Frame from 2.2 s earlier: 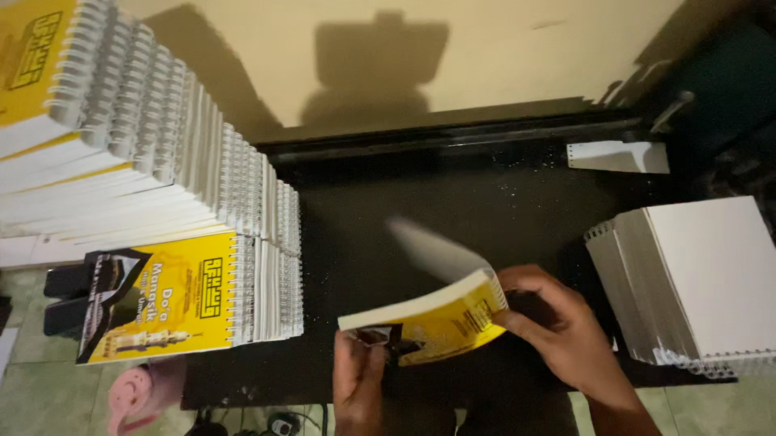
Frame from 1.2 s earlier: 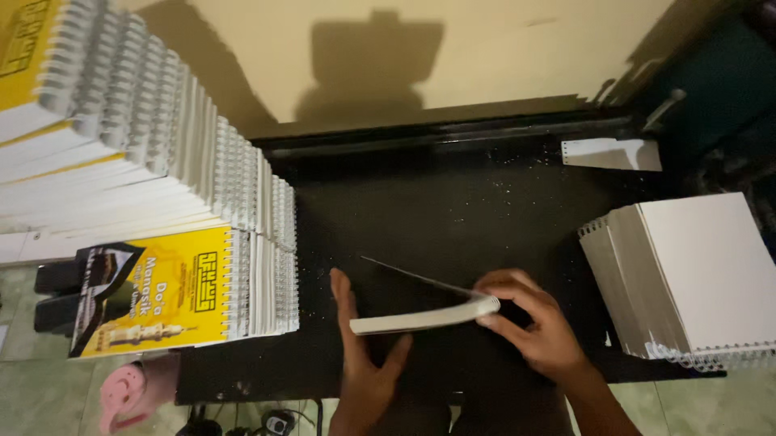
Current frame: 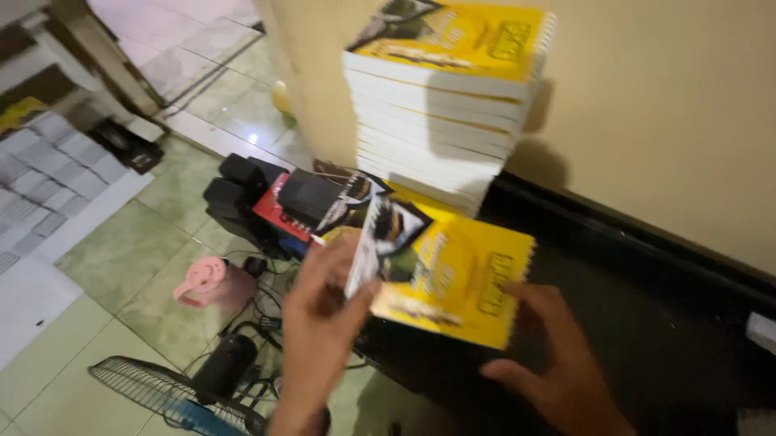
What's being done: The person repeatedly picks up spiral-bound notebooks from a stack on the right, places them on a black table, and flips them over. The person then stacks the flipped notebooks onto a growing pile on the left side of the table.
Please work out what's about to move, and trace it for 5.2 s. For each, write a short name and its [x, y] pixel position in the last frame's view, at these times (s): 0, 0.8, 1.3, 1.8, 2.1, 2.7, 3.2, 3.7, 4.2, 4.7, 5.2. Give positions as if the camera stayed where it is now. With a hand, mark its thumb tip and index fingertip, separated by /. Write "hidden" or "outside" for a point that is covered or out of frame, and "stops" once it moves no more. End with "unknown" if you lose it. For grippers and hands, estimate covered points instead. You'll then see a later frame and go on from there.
spiral notebook with yellow cover: [443, 271] [575, 301] [393, 228] [380, 219] stops
spiral notebook with yellow cover: outside outside outside outside outside outside [593, 371] [545, 385] [543, 392] [563, 407] [547, 389]
left hand: [380, 283]/[363, 239] [510, 285]/[515, 243] [316, 239]/[316, 197] [427, 368]/[430, 374] [527, 403]/[542, 383] [478, 373]/[501, 382] [581, 403]/[577, 368] [523, 384]/[518, 369] [540, 413]/[527, 370] [541, 409]/[536, 373] [531, 400]/[527, 339]
right hand: [495, 357]/[509, 297] [565, 392]/[640, 356] [417, 304]/[471, 245] outside outside outside [613, 433]/[616, 405] [577, 401]/[563, 390] [573, 405]/[558, 383] [606, 431]/[599, 403] [590, 399]/[586, 370]

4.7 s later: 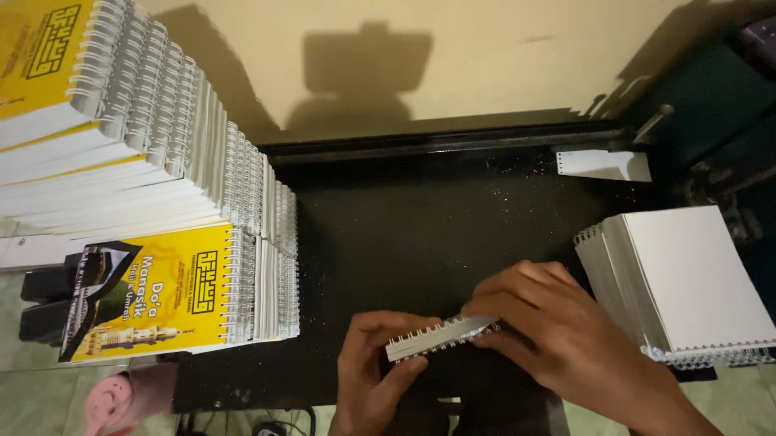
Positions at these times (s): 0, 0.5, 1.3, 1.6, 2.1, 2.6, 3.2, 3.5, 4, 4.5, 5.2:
spiral notebook with yellow cover: [443, 337] [435, 321] [453, 264] [454, 265] [447, 204] stops
left hand: [424, 355]/[405, 326] [430, 338]/[402, 287] [449, 322]/[409, 274] [442, 321]/[410, 263] [439, 245]/[405, 193] stops
right hand: [476, 338]/[460, 318] [458, 314]/[446, 289] [486, 288]/[488, 261] [471, 332]/[495, 269] [462, 249]/[485, 203] stops

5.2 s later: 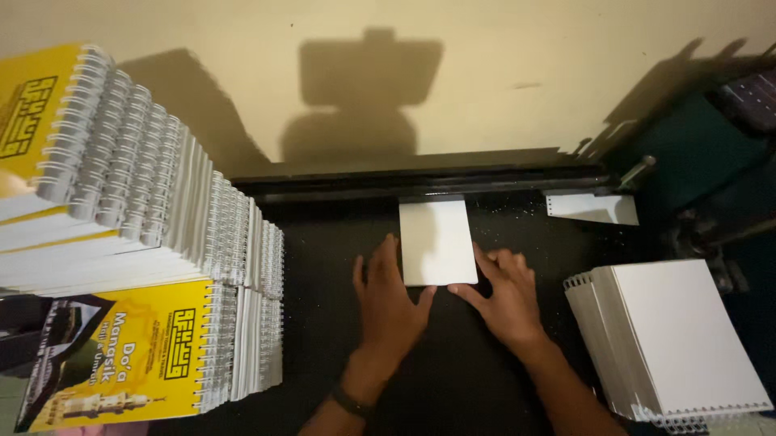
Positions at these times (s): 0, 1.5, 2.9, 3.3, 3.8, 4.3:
spiral notebook with yellow cover: [438, 242] [459, 311] [436, 240] [437, 239] [440, 303] [491, 396]
left hand: [432, 286]/[393, 237] [429, 313]/[429, 295] [426, 284]/[399, 237] [429, 284]/[399, 236] [414, 298]/[385, 272] [454, 422]/[448, 400]
right hand: [455, 288]/[471, 242] [499, 306]/[494, 291] [456, 283]/[476, 244] [457, 284]/[474, 245] [470, 285]/[481, 274] [514, 400]/[511, 375]

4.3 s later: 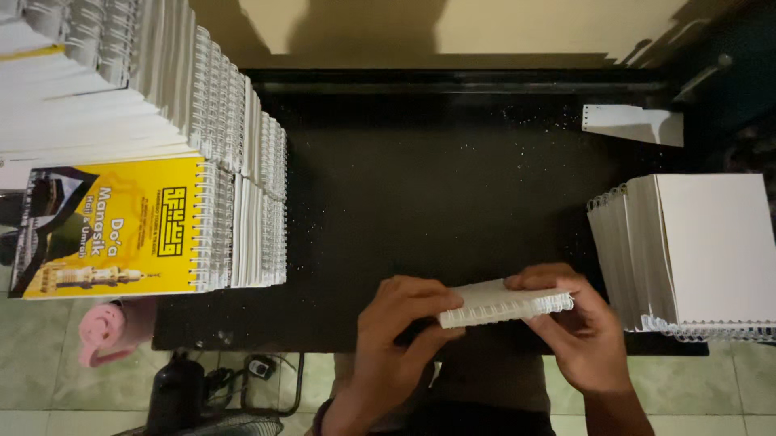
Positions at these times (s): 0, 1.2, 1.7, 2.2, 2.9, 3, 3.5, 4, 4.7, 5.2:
spiral notebook with yellow cover: [504, 304] [440, 279] [415, 265] [441, 283] [444, 287] [444, 287] [458, 270] [268, 289] [108, 211] [79, 234]
left hand: [463, 324]/[460, 303] [442, 332]/[431, 293] [385, 312]/[371, 278] [405, 310]/[388, 283] [418, 295]/[403, 279] [412, 293]/[398, 285] [390, 301]/[385, 265] [126, 379]/[100, 341] [72, 273]/outside outside
right hand: [525, 311]/[526, 286] [433, 342]/[455, 249] [569, 244]/[576, 226] [501, 293]/[494, 266] [503, 279]/[496, 268] [507, 280]/[501, 266] [500, 277]/[504, 257] [393, 368]/[386, 264] [206, 264]/[185, 193] [154, 337]/[178, 235]

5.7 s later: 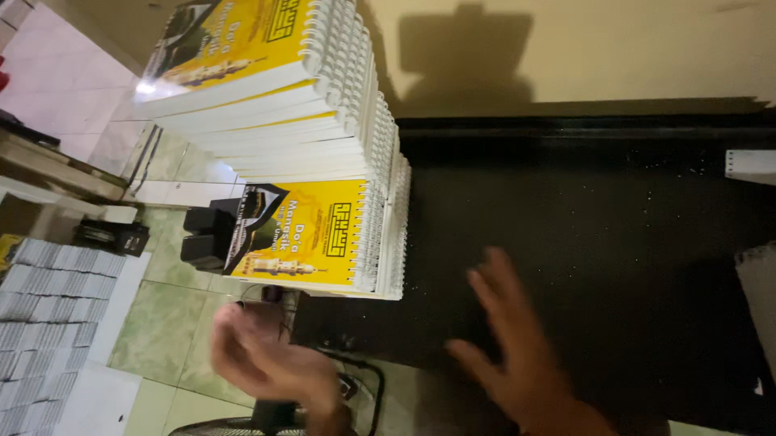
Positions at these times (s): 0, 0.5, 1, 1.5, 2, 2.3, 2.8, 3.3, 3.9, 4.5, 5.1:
spiral notebook with white outer page: outside outside outside [689, 306] [541, 326] [553, 326] [551, 323] [569, 282] [564, 282] [585, 189] [591, 186]
left hand: [239, 324]/[225, 322] [490, 311]/[495, 289] [512, 318]/[518, 298] [524, 358]/[523, 340] [534, 338]/[521, 315] [542, 348]/[532, 306] [512, 346]/[526, 304] [529, 317]/[516, 275] [548, 348]/[512, 275] [570, 233]/[534, 177] [581, 234]/[545, 175]
right hand: [453, 345]/[470, 275] outside outside outside/[760, 326] [574, 352]/[549, 300] [598, 341]/[580, 309] [580, 339]/[577, 316] [584, 232]/[585, 203] [589, 345]/[619, 295] [591, 239]/[620, 198] [595, 238]/[621, 198]

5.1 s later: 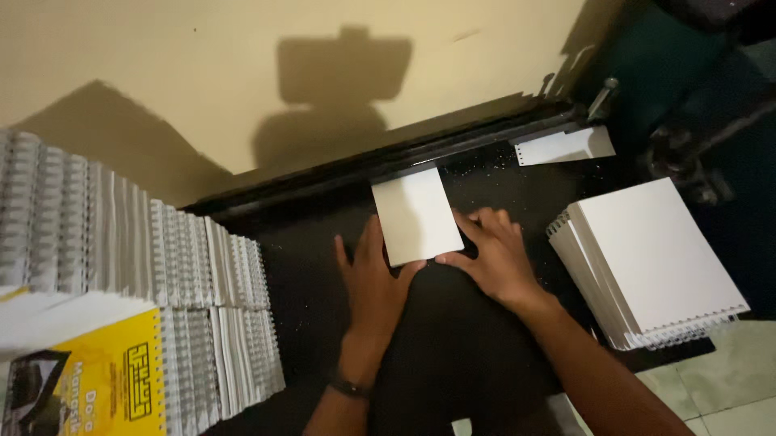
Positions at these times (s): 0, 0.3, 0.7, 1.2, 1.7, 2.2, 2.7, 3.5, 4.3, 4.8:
spiral notebook with white outer page: [417, 216] [418, 215] [417, 215] [416, 215] [417, 216] [417, 218] [416, 218] [458, 335] [453, 347] [456, 319]
left hand: [425, 260]/[377, 216] [425, 260]/[379, 220] [427, 261]/[376, 219] [425, 260]/[377, 222] [427, 262]/[376, 221] [423, 265]/[371, 223] [430, 265]/[376, 222] [420, 345]/[415, 331] [415, 361]/[413, 345] [440, 365]/[363, 314]
right hand: [440, 257]/[450, 213] [442, 257]/[452, 212] [442, 258]/[452, 213] [443, 259]/[452, 215] [443, 258]/[453, 214] [443, 258]/[452, 216] [441, 262]/[452, 215] [502, 328]/[489, 300] [496, 350]/[488, 327] [472, 332]/[479, 339]

